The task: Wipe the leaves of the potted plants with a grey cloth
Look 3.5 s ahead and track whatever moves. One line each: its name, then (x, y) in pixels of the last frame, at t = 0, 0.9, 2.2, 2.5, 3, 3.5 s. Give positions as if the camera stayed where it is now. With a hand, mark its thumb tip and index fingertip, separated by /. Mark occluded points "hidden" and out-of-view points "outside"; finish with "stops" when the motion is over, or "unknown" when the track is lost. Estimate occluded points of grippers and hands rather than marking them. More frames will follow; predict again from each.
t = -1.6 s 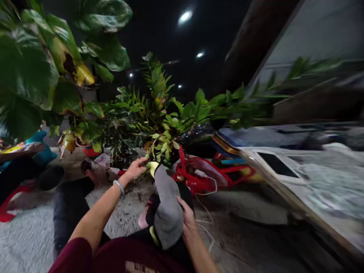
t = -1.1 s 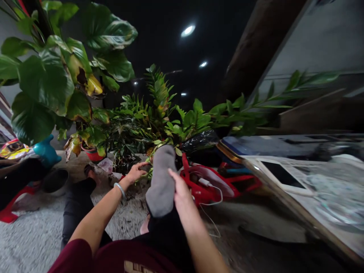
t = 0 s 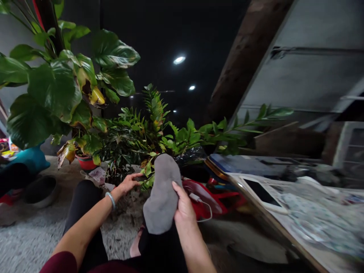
grey cloth: (162, 194) (135, 178) (122, 166) (129, 176) (126, 184) (126, 188)
right hand: (170, 185)/(168, 183) (137, 165)/(141, 161) (125, 158)/(127, 156) (131, 162)/(133, 158) (125, 168)/(128, 163) (127, 171)/(130, 167)

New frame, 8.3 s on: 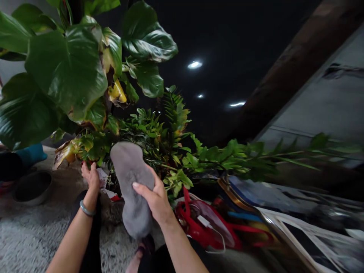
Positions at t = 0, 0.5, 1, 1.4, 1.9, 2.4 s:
grey cloth: (134, 188) (142, 197) (152, 216) (143, 226) (144, 212) (177, 251)
left hand: (97, 163)/(90, 161) (116, 164)/(115, 166) (115, 165)/(115, 167) (118, 166)/(118, 168) (120, 168)/(119, 170) (129, 171)/(128, 174)
right hand: (134, 182)/(138, 164) (142, 182)/(147, 167) (151, 198)/(154, 182) (148, 201)/(147, 195) (148, 191)/(148, 187) (193, 257)/(186, 233)

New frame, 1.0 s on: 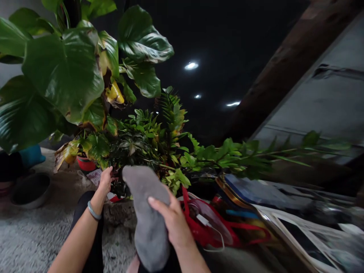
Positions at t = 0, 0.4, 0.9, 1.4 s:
grey cloth: (149, 215) (142, 226) (142, 212) (174, 250)
left hand: (113, 166)/(114, 168) (116, 167)/(116, 169) (118, 169)/(117, 171) (127, 172)/(126, 175)
right hand: (149, 197)/(152, 182) (145, 201)/(145, 195) (146, 191)/(146, 187) (190, 255)/(183, 231)

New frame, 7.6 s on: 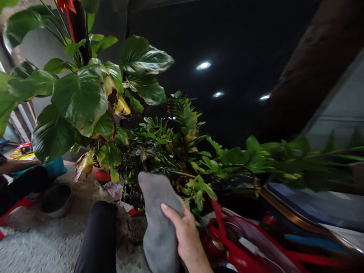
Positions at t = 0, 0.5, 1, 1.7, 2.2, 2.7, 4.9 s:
grey cloth: (160, 220) (164, 221) (153, 229) (172, 198) (181, 213) (159, 210) (156, 187)
right hand: (161, 206)/(164, 193) (166, 201)/(165, 192) (153, 207)/(153, 196) (178, 188)/(177, 179) (191, 201)/(186, 189) (165, 198)/(167, 183) (157, 187)/(162, 175)

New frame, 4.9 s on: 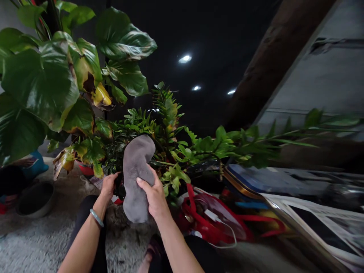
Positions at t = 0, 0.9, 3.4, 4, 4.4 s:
grey cloth: (137, 179) (146, 196) (219, 263) (198, 230) (157, 253)
left hand: (120, 174)/(119, 178) (118, 173)/(119, 175) (140, 195)/(143, 188) (140, 196)/(141, 190) (134, 194)/(135, 191)
right hand: (138, 179)/(144, 167) (147, 185)/(152, 172) (229, 237)/(223, 229) (209, 220)/(206, 210) (162, 242)/(161, 224)

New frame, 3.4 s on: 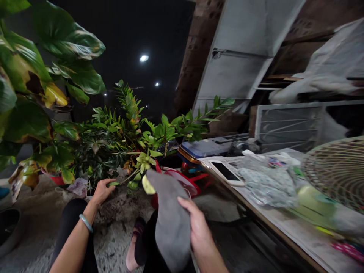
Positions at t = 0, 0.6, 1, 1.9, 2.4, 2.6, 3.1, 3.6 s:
grey cloth: (171, 218) (156, 201) (128, 232) (99, 224) (111, 179) (106, 214) (97, 226) (99, 212)
left hand: (115, 188)/(116, 182) (114, 190)/(115, 184) (108, 190)/(109, 187) (92, 195)/(93, 188) (92, 193)/(92, 187) (92, 193)/(93, 187) (89, 193)/(90, 193) (88, 199)/(86, 196)
right hand: (174, 197)/(173, 193) (161, 189)/(161, 183) (131, 221)/(130, 207) (99, 195)/(100, 190) (112, 172)/(116, 166) (111, 183)/(111, 185) (95, 190)/(95, 189) (92, 201)/(91, 189)

